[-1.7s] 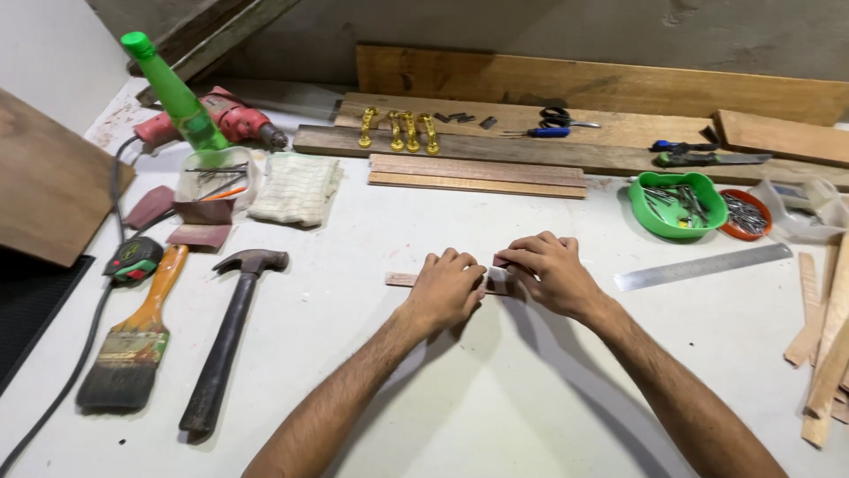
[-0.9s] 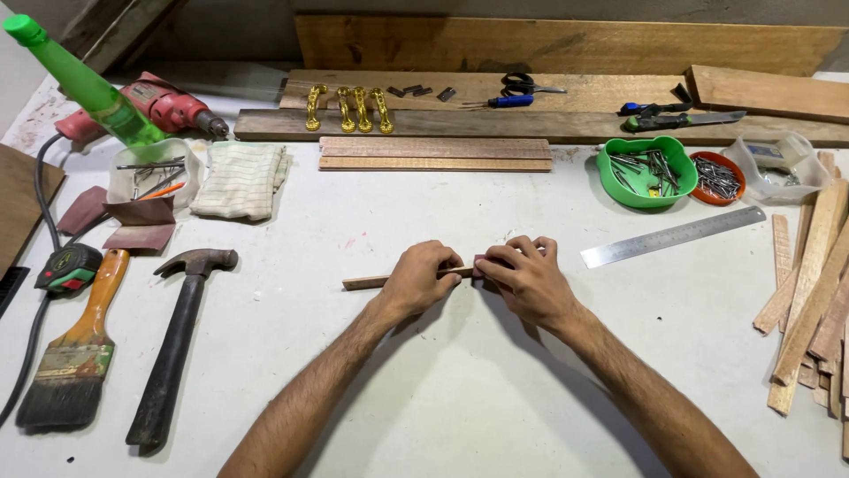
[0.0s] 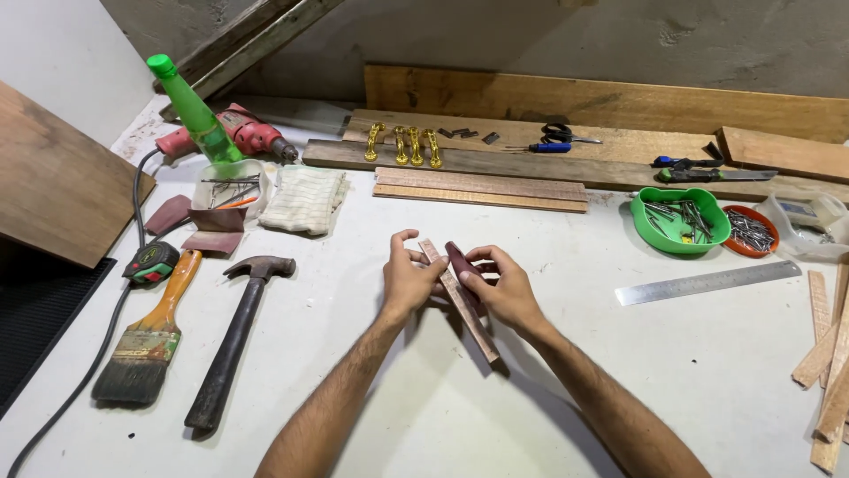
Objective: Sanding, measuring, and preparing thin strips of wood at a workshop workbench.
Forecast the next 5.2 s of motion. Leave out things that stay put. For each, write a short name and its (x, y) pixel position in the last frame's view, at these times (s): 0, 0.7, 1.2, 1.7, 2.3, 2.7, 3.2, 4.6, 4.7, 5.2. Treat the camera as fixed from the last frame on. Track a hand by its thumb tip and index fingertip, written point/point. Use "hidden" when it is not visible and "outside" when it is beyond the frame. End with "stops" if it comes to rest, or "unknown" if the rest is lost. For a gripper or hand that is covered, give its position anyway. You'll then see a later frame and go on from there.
short pinkish wood strip: (459, 301) (430, 295) (426, 286) (417, 281) (425, 277) (441, 223) (418, 210) (427, 207) stops
folded maroon sandpaper: (463, 270) (430, 294) (415, 271) (411, 277) (362, 253) (395, 239) (397, 223) (333, 291) (339, 292) (340, 301)
left hand: (444, 260)/(416, 235) (424, 307)/(429, 284) (399, 275)/(404, 259) (398, 283)/(401, 270) (347, 261)/(348, 246) (376, 252)/(377, 236) (383, 236)/(383, 220) (326, 302)/(327, 287) (347, 299)/(349, 284) (564, 315)/(568, 308)
right hand: (463, 275)/(466, 260) (437, 318)/(448, 300) (446, 321)/(443, 312) (442, 317)/(438, 308) (447, 304)/(446, 294) (486, 242)/(484, 236) (461, 219)/(460, 212) (362, 301)/(355, 277) (383, 298)/(377, 274) (614, 342)/(620, 331)

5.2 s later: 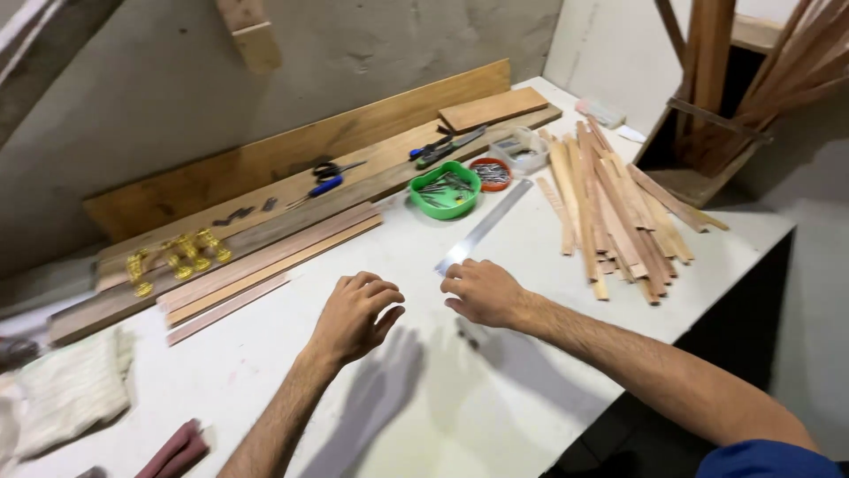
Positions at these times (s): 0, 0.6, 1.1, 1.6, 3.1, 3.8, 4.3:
light tan wood strip: hidden hidden hidden hidden (621, 178) (620, 187) (613, 197)
left hand: (400, 312)/(399, 304) (587, 257)/(593, 240) (606, 252)/(600, 225) (600, 239)/(586, 220) (609, 238)/(595, 221) stops
right hand: (450, 305)/(450, 294) (615, 251)/(620, 222) (620, 247)/(625, 225) (628, 249)/(631, 225) (644, 232)/(652, 210) (612, 229)/(618, 224) (637, 217)/(634, 215)

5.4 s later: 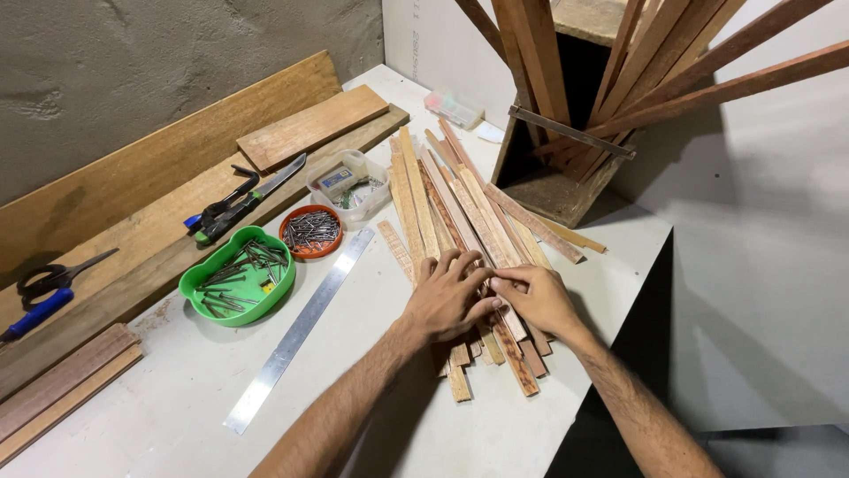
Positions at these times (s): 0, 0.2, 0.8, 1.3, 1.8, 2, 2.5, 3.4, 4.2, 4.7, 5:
short pale wood strip: hidden hidden (490, 221) (475, 215) (365, 330) (271, 402) outside outside outside outside outside
left hand: (498, 304)/(488, 272) (492, 297)/(484, 271) (482, 284)/(485, 273) (487, 291)/(485, 259) (349, 331)/(351, 315) (271, 395)/(262, 387) outside outside outside outside outside
right hand: (495, 287)/(497, 273) (508, 281)/(503, 266) (506, 279)/(496, 246) (520, 264)/(519, 252) (429, 335)/(425, 322) (348, 390)/(347, 376) outside outside outside outside outside

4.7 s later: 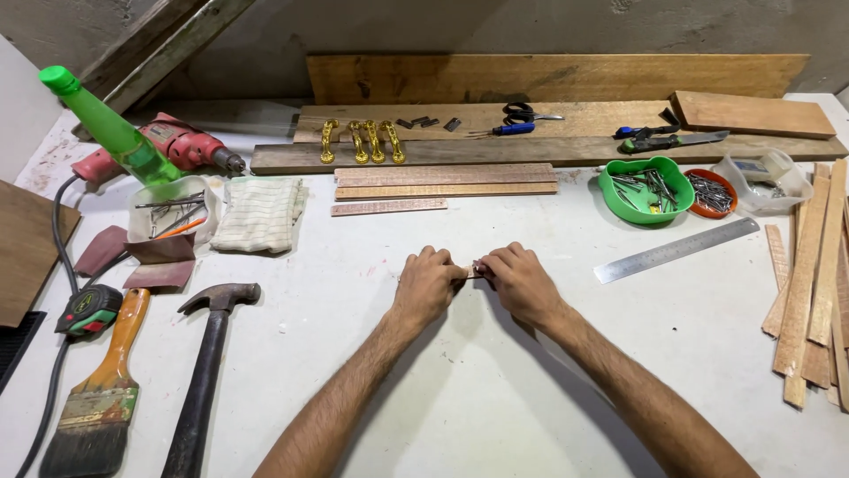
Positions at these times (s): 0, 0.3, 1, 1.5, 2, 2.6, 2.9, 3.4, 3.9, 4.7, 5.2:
folded maroon sandpaper: (482, 270) (476, 271) (488, 274) (474, 273) (420, 282) (407, 287) (403, 287) (497, 261) (498, 280) (444, 280) (400, 292)
short pale wood strip: (467, 272) (463, 276) (467, 273) (448, 275) (461, 273) (467, 270) (467, 271) (467, 272) (463, 276) (446, 276) (454, 277)
left hand: (458, 275)/(462, 278) (460, 279)/(458, 282) (459, 280)/(459, 281) (419, 280)/(422, 282) (410, 285)/(403, 268) (376, 278)/(386, 258) (377, 280)/(386, 261) (454, 279)/(459, 266) (480, 278)/(479, 274) (390, 286)/(394, 270) (382, 286)/(384, 265)
right hand: (491, 276)/(484, 266) (484, 274)/(479, 264) (494, 280)/(482, 265) (475, 280)/(471, 270) (425, 289)/(417, 277) (414, 293)/(416, 282) (410, 290)/(404, 276) (495, 267)/(492, 255) (503, 285)/(493, 271) (445, 287)/(437, 277) (403, 301)/(393, 285)

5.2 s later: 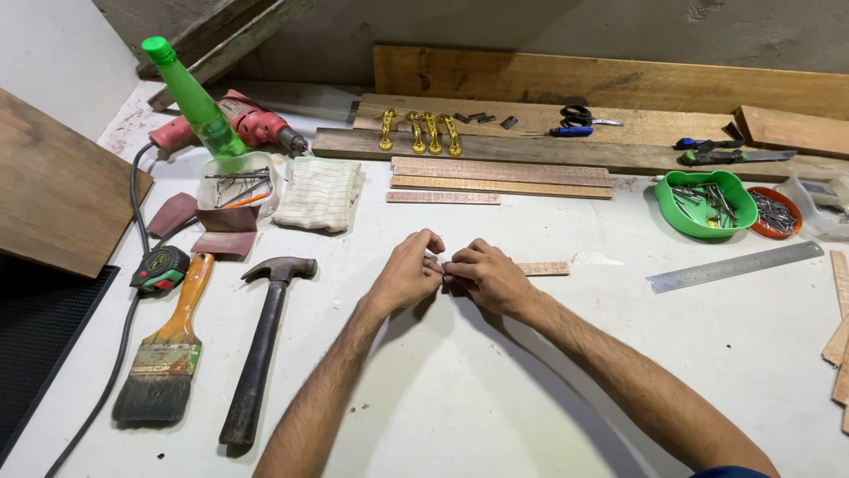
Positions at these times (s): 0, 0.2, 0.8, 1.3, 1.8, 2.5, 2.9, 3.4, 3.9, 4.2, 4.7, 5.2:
folded maroon sandpaper: (451, 279) (471, 263) (584, 264) (504, 284) (461, 271) (556, 291) (550, 303) (491, 286) (461, 277) (496, 265) (611, 290) (560, 285)
short pale wood strip: (507, 270) (508, 263) (519, 272) (488, 279) (509, 278) (511, 285) (504, 284) (473, 277) (452, 271) (484, 278) (513, 281) (503, 284)
left hand: (435, 270)/(439, 251) (457, 269)/(460, 250) (492, 277)/(494, 273) (492, 281)/(489, 279) (450, 272)/(454, 251) (518, 290)/(518, 286) (517, 284)/(520, 279) (448, 264)/(456, 254) (439, 261)/(445, 246) (477, 273)/(479, 258) (534, 287)/(528, 286) (505, 291)/(503, 285)
right hand: (453, 287)/(444, 271) (480, 271)/(472, 257) (588, 269)/(580, 262) (509, 289)/(503, 278) (469, 277)/(452, 269) (560, 296)/(551, 285) (561, 311)/(544, 301) (505, 290)/(484, 281) (471, 281)/(453, 273) (499, 280)/(494, 260) (611, 296)/(603, 283) (566, 291)/(551, 276)

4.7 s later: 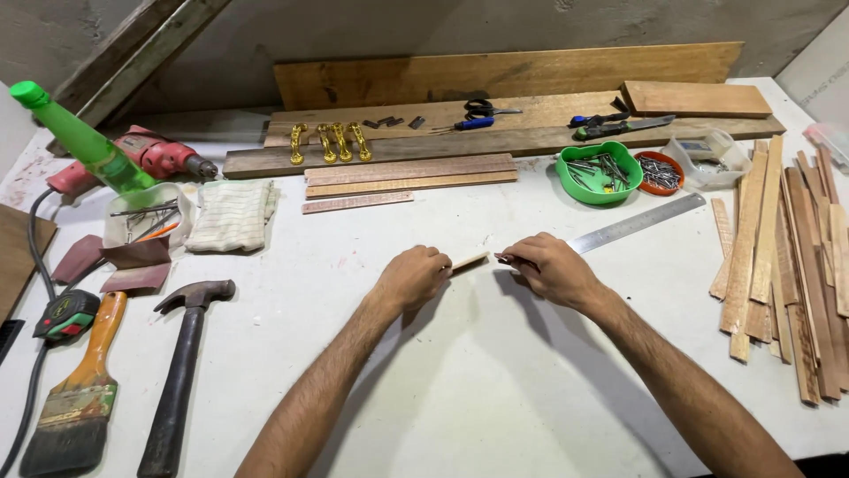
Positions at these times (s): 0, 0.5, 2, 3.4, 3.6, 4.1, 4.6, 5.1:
folded maroon sandpaper: (513, 262) (472, 266) (424, 210) (677, 267) (712, 277) (754, 249) (800, 275) (793, 248)
short pale wood strip: (443, 271) (435, 275) (361, 219) (322, 215) (322, 215) (322, 215) hidden hidden
light tan wood strip: hidden hidden hidden outside outside outside (842, 260) outside
left hand: (448, 272)/(443, 273) (421, 280)/(420, 275) (344, 211)/(348, 194) (674, 309)/(678, 250) (732, 317)/(709, 247) (747, 273)/(749, 210) (776, 289)/(792, 258) (784, 258)/(797, 245)
right hand: (513, 267)/(505, 257) (478, 270)/(462, 259) (422, 211)/(417, 203) (675, 271)/(677, 261) (710, 267)/(714, 256) (824, 287)/(832, 276) (832, 307)/outside (814, 289)/(844, 274)

